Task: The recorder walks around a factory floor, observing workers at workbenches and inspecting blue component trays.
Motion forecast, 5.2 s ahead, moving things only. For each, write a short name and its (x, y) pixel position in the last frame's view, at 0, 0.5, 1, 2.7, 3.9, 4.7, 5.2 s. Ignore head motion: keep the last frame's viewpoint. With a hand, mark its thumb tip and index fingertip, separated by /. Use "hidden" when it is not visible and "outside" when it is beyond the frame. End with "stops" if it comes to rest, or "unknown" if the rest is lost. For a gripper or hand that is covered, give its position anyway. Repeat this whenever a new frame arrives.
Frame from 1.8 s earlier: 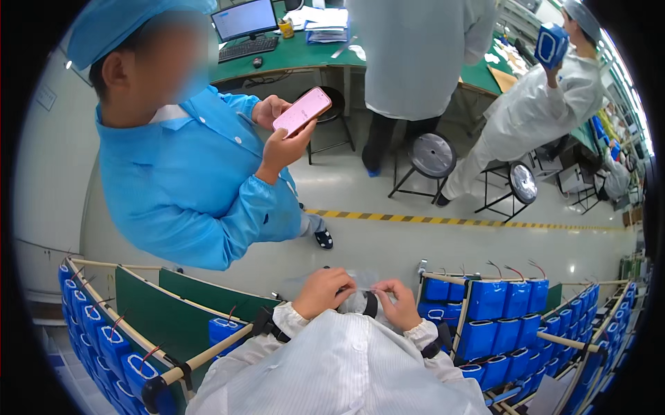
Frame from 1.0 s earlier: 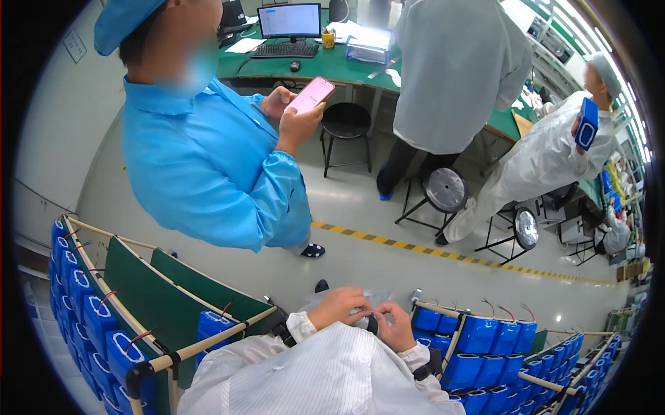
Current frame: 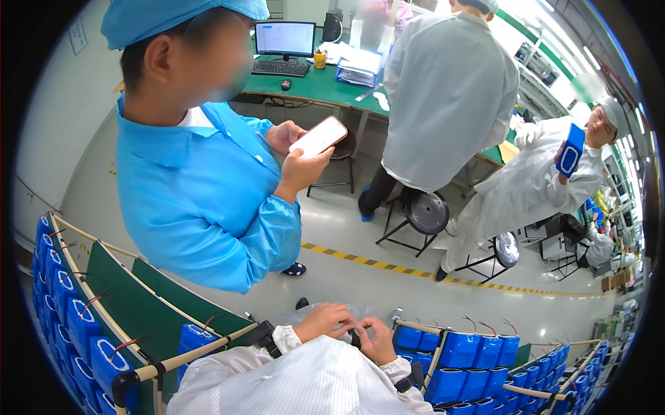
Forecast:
left hand: (351, 328)/(349, 325) (352, 326)/(350, 324) (348, 324)/(345, 320) (349, 328)/(344, 324) (348, 329)/(346, 326) (352, 326)/(350, 320) (367, 331)/(365, 327)
right hand: (359, 328)/(361, 325) (360, 328)/(361, 326) (364, 325)/(367, 324) (359, 329)/(362, 327) (357, 331)/(361, 330) (363, 333)/(362, 330) (372, 329)/(371, 329)

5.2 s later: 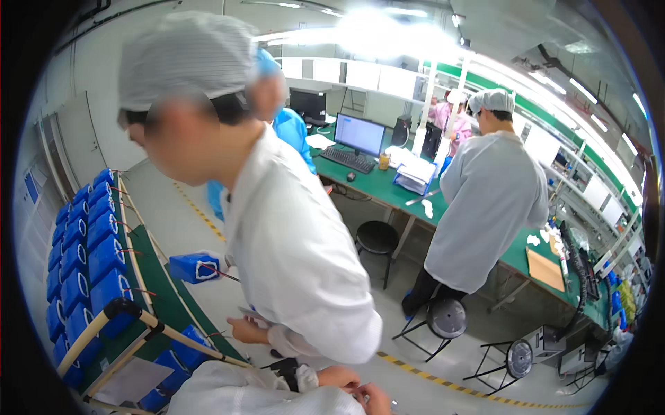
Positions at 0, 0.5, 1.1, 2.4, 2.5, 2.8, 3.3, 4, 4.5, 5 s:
clear plastic bag: hidden (366, 391) (373, 390) (349, 378) (349, 377) (344, 379) (342, 372) (343, 362) (343, 355) (337, 352)
left hand: (353, 389)/(353, 385) (365, 387)/(365, 383) (373, 384)/(373, 381) (346, 371)/(345, 369) (345, 370)/(344, 368) (343, 372)/(342, 369) (341, 366)/(343, 364) (341, 357)/(343, 355) (342, 350)/(343, 347) (338, 347)/(339, 345)
right hand: (359, 390)/(358, 391) (371, 389)/(371, 387) (380, 390)/(385, 389) (356, 381)/(361, 380) (357, 380)/(361, 379) (350, 376)/(353, 374) (348, 371)/(352, 368) (346, 363)/(350, 361) (346, 357)/(351, 355) (343, 353)/(347, 352)

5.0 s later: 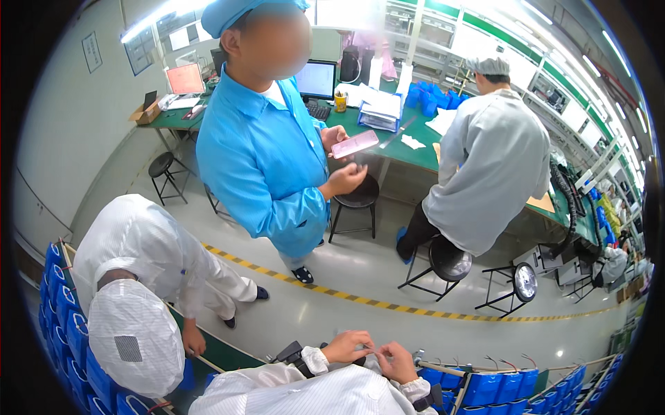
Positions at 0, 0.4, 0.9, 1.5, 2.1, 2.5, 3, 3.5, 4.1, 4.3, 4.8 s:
clear plastic bag: (372, 357) (376, 357) (384, 361) (388, 361) (387, 362) (388, 359) (389, 355) (385, 354) stops
left hand: (371, 352)/(370, 348) (373, 354)/(372, 350) (381, 359)/(381, 355) (383, 359)/(381, 356) (381, 357)/(379, 353) (381, 354)/(379, 350) (377, 348)/(375, 345) (372, 345)/(370, 342) (369, 344)/(366, 341) stops
right hand: (378, 355)/(382, 352) (382, 358)/(385, 354) (389, 362)/(393, 358) (398, 365)/(401, 362) (399, 364)/(403, 362) (401, 364)/(404, 361) (404, 360)/(407, 359) (403, 359)/(406, 357) (402, 359)/(405, 357) stops

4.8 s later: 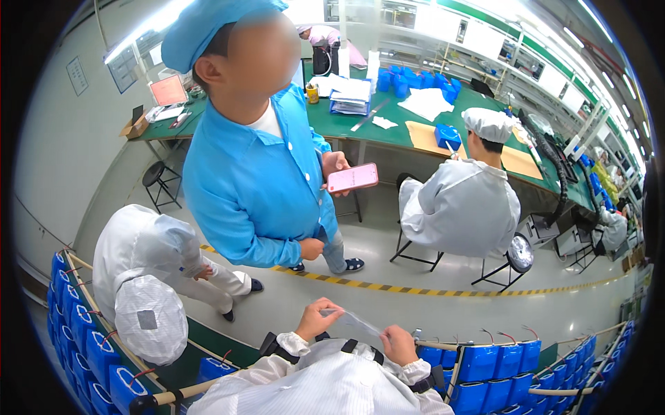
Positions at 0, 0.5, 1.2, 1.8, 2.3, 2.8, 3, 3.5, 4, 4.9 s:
clear plastic bag: (362, 324) (353, 322) (369, 341) (385, 333) (415, 330) (436, 312) (442, 305) (461, 308) (447, 330) (446, 318)
left hand: (342, 313)/(340, 310) (332, 311)/(328, 308) (354, 338)/(355, 336) (372, 337)/(374, 334) (404, 336)/(400, 334) (425, 319)/(421, 314) (434, 311)/(433, 306) (455, 314)/(451, 309) (442, 334)/(438, 330) (446, 317)/(442, 313)
right hand: (383, 337)/(387, 335) (381, 340)/(381, 339) (380, 345)/(382, 342) (395, 342)/(397, 340) (426, 336)/(427, 334) (447, 317)/(447, 317) (446, 311)/(447, 309) (458, 315)/(460, 314) (449, 333)/(449, 332) (452, 318)/(452, 317)

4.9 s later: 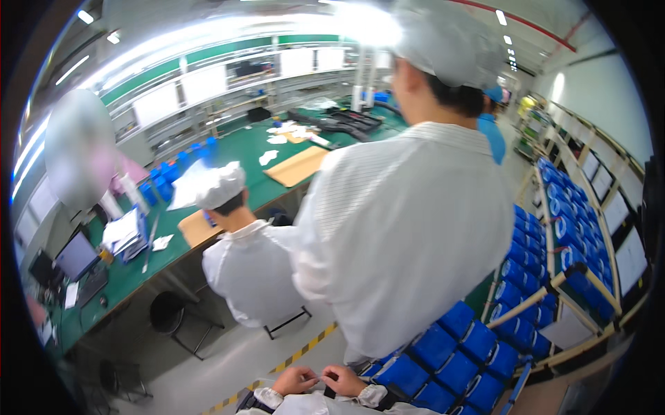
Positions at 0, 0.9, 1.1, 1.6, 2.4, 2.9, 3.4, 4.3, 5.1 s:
clear plastic bag: (319, 381) (282, 349) (284, 345) (300, 336) (310, 321) (308, 315) (297, 317) hidden hidden
left hand: (317, 381)/(313, 379) (280, 358)/(279, 356) (283, 353)/(282, 353) (302, 344)/(299, 344) (310, 326)/(308, 324) (300, 321)/(299, 318) (292, 323)/(290, 320) (262, 369)/(265, 366) (202, 391)/(205, 389)
right hand: (323, 378)/(325, 376) (286, 352)/(288, 350) (289, 348)/(291, 346) (310, 339)/(310, 336) (313, 324)/(317, 322) (312, 320)/(316, 319) (299, 326)/(303, 324) (261, 374)/(266, 373) (201, 388)/(204, 392)

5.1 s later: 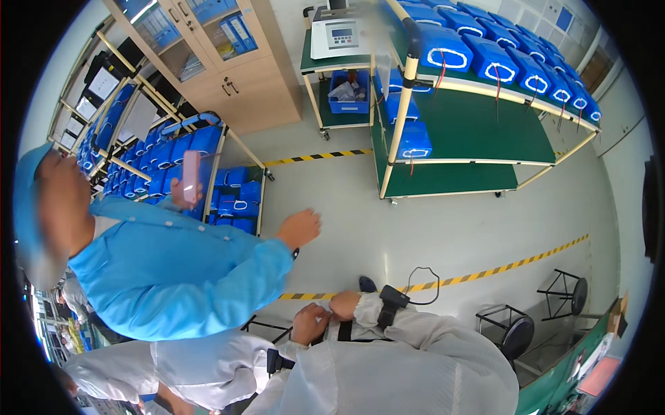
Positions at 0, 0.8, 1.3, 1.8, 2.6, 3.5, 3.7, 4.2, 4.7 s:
clear plastic bag: hidden (375, 323) (407, 318) (416, 322) (431, 317) (424, 316) (424, 316) (424, 315) hidden
left hand: (327, 314)/(323, 315) (372, 332)/(368, 330) (408, 328)/(405, 326) (420, 333)/(419, 331) (424, 319)/(420, 317) (411, 319)/(408, 317) (410, 318)/(407, 317) (412, 321)/(409, 320) (411, 314)/(411, 312)
right hand: (336, 318)/(338, 313) (377, 332)/(381, 328) (408, 327)/(414, 323) (421, 331)/(423, 326) (432, 317)/(436, 315) (434, 318)/(435, 315) (434, 317)/(437, 314) (434, 317)/(435, 316) (433, 304)/(433, 302)

